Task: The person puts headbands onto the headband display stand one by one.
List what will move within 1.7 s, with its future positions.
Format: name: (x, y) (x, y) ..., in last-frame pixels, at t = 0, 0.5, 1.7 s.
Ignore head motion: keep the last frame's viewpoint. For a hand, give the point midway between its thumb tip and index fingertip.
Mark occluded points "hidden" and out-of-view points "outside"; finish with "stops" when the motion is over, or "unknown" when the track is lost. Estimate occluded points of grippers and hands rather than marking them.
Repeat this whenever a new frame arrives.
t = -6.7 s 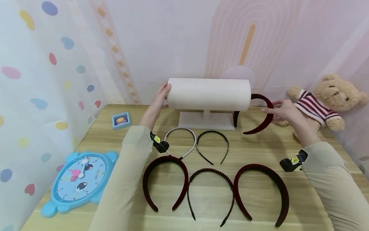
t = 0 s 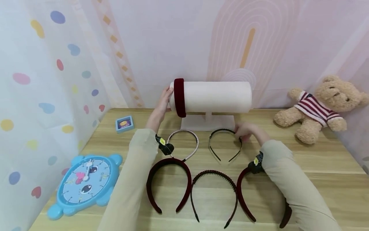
thin black and grey toothed headband: (225, 130) (257, 113) (251, 94)
right hand: (227, 135) (253, 119) (243, 95)

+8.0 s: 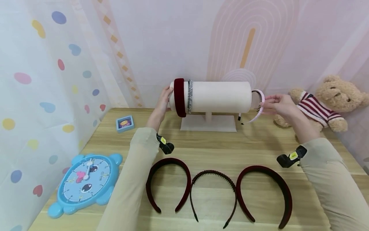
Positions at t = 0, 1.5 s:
thin pale pink toothed headband: (262, 99) (248, 97)
right hand: (252, 103) (238, 88)

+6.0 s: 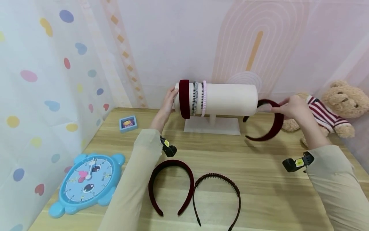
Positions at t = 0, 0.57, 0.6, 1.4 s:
wide burgundy velvet headband: (278, 114) (263, 99) (262, 98) (252, 99)
right hand: (263, 108) (252, 89) (251, 88) (241, 96)

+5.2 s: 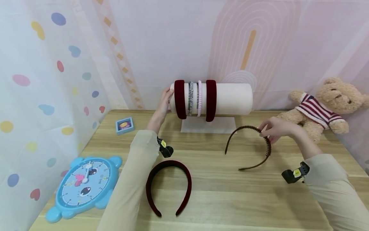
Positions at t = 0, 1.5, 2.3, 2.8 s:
thin dark brown toothed headband: (261, 133) (249, 97) (248, 97) (243, 97)
right hand: (249, 133) (240, 89) (240, 91) (231, 94)

